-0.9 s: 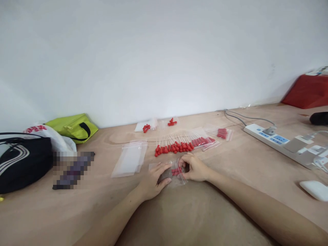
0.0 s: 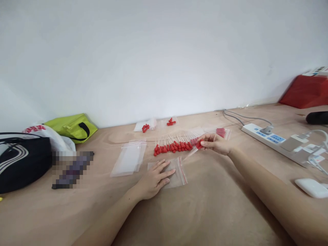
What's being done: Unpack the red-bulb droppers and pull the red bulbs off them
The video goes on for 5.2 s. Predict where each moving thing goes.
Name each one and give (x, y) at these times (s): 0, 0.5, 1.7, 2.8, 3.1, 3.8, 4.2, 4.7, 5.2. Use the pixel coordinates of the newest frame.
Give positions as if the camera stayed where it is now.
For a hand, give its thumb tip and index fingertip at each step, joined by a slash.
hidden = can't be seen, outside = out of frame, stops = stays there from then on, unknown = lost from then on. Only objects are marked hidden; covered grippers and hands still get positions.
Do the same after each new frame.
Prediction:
clear zip bag: (168, 174) (168, 174) (143, 162) (125, 166) stops
clear zip bag: (194, 137) (194, 137) (196, 140) (174, 183) (169, 177) (167, 173) stops
bunch of red-bulb droppers: (195, 149) (167, 141) hidden hidden hidden hidden hidden hidden hidden
left hand: (169, 180)/(176, 172) (160, 165)/(161, 164) (138, 154)/(132, 157) (174, 183)/(174, 162) (175, 185)/(172, 163) (179, 177)/(178, 160) (175, 168)/(181, 164) (178, 169)/(177, 172) (176, 168)/(176, 172)
right hand: (201, 144)/(198, 142) (170, 142)/(164, 141) (200, 137)/(204, 140) (171, 166)/(173, 164) (180, 164)/(180, 160) (181, 171)/(180, 170) (180, 170)/(182, 174) stops

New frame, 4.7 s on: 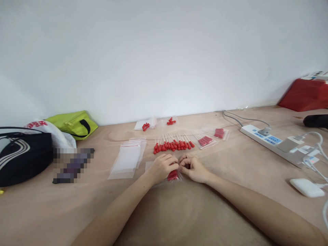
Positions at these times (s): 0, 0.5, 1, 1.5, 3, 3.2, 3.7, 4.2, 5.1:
bunch of red-bulb droppers: hidden hidden hidden hidden (171, 167) (171, 166) (177, 164) (203, 134) (192, 141)
left hand: (177, 167)/(176, 169) (175, 165)/(174, 170) (176, 167)/(173, 170) (170, 161)/(173, 162) (165, 180)/(169, 165) (165, 180)/(169, 164) (165, 180)/(169, 165) stops
right hand: (180, 168)/(181, 172) (180, 169)/(180, 173) (179, 168)/(181, 173) (182, 172)/(182, 172) (177, 175)/(176, 167) (176, 174)/(175, 167) (179, 168)/(179, 164) (208, 134)/(209, 133) (187, 149)/(187, 141)

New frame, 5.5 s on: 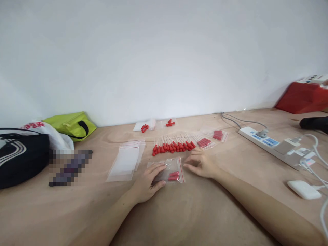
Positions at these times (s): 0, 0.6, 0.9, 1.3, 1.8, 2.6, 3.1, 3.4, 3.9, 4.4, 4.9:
clear zip bag: (166, 172) (165, 172) (167, 173) (167, 173) (166, 174) (160, 173) (124, 168) (123, 168) stops
clear zip bag: (203, 141) (203, 141) (203, 141) (203, 141) hidden hidden (203, 142) (203, 142) (202, 131) (173, 176) (170, 173)
bunch of red-bulb droppers: (170, 176) (171, 177) (173, 176) (179, 170) (197, 153) (194, 143) (194, 143) (194, 143) hidden hidden hidden
left hand: (164, 181)/(167, 168) (166, 184)/(170, 169) (167, 185)/(170, 169) (167, 185)/(170, 169) (161, 173)/(164, 172) (150, 166)/(150, 165) (120, 162)/(117, 163) (128, 159)/(124, 155) (130, 158)/(124, 154) (162, 182)/(166, 169) (167, 185)/(171, 170)
right hand: (185, 165)/(185, 164) (179, 183)/(176, 176) (181, 182)/(181, 172) (185, 174)/(183, 167) (203, 148)/(199, 145) (194, 148)/(191, 141) (205, 143)/(209, 146) (205, 139)/(209, 146) (209, 131)/(212, 132) (176, 161)/(178, 159) (181, 170)/(183, 159)

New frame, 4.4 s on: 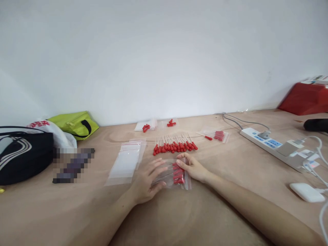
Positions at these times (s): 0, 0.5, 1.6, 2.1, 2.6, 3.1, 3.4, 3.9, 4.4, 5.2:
clear zip bag: (173, 176) (170, 172) (167, 173) (167, 173) (167, 173) (166, 172) (166, 172) (166, 171) stops
left hand: (162, 181)/(167, 169) (167, 185)/(171, 169) (178, 169)/(183, 167) (178, 169)/(181, 169) (179, 168)/(180, 170) (176, 166)/(180, 170) (176, 165)/(180, 169) (179, 170)/(175, 173) (170, 177)/(175, 165) (164, 180)/(168, 166)
right hand: (177, 161)/(178, 159) (181, 170)/(183, 159) (181, 169)/(182, 157) (184, 173)/(183, 165) (184, 171)/(183, 173) (183, 171)/(185, 175) (181, 172)/(182, 175) (183, 171)/(183, 174) (185, 169)/(182, 172) (181, 179)/(179, 168)

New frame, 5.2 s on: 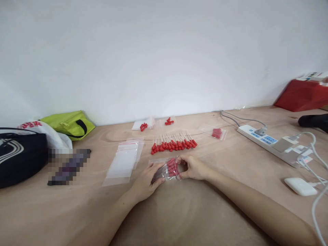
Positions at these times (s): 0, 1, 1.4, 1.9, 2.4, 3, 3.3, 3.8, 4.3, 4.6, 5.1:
bunch of red-bulb droppers: (170, 172) (179, 164) (201, 133) (193, 139) (194, 141) (194, 141) (194, 141) (194, 141) (194, 141) hidden hidden
bunch of red-bulb droppers: hidden (169, 165) (169, 165) (169, 165) (169, 165) (169, 165) (169, 165) (173, 170) (183, 167) (195, 145) (164, 168)
left hand: (163, 179)/(166, 165) (162, 177)/(166, 165) (163, 177)/(166, 166) (163, 178)/(166, 166) (163, 177)/(167, 166) (163, 178)/(166, 166) (163, 178)/(166, 164) (165, 181)/(168, 167) (165, 181)/(168, 168) (164, 181)/(167, 168) (166, 166)/(171, 169)
right hand: (180, 177)/(177, 166) (182, 167)/(183, 161) (206, 134)/(208, 132) (197, 142)/(191, 138) (199, 141)/(197, 141) (201, 140)/(201, 138) (184, 163)/(185, 163) (177, 173)/(181, 167) (188, 167)/(189, 161) (199, 137)/(199, 136) (172, 183)/(162, 183)

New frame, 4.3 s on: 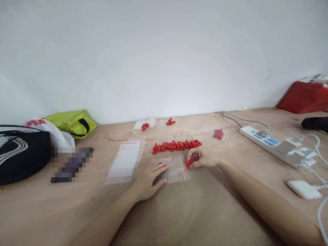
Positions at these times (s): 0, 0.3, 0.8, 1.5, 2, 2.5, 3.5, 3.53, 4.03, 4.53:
clear zip bag: (170, 170) (170, 170) (168, 168) (168, 172) (168, 172) (167, 175) (123, 163) (123, 163) (120, 166) (120, 168)
clear zip bag of droppers: (217, 134) (217, 134) (217, 134) (217, 134) (217, 134) (217, 134) (216, 133) (216, 133) (215, 134) (222, 122)
bunch of red-bulb droppers: (185, 167) (197, 145) (166, 167) (150, 146) stops
left hand: (166, 181)/(169, 168) (166, 181)/(169, 168) (168, 166)/(173, 169) (157, 145)/(152, 145) (153, 145)/(152, 145) (166, 166)/(164, 163) (125, 156)/(129, 154) (128, 155)/(131, 154) (150, 144)/(146, 149) (131, 154)/(130, 149)
right hand: (190, 167)/(190, 162) (201, 138)/(201, 137) (174, 183)/(164, 182) (182, 168)/(177, 163) (180, 169)/(179, 169) (178, 174)/(174, 168) (211, 139)/(214, 135) (212, 138)/(214, 135) (215, 136)/(216, 136) (229, 123)/(229, 125)

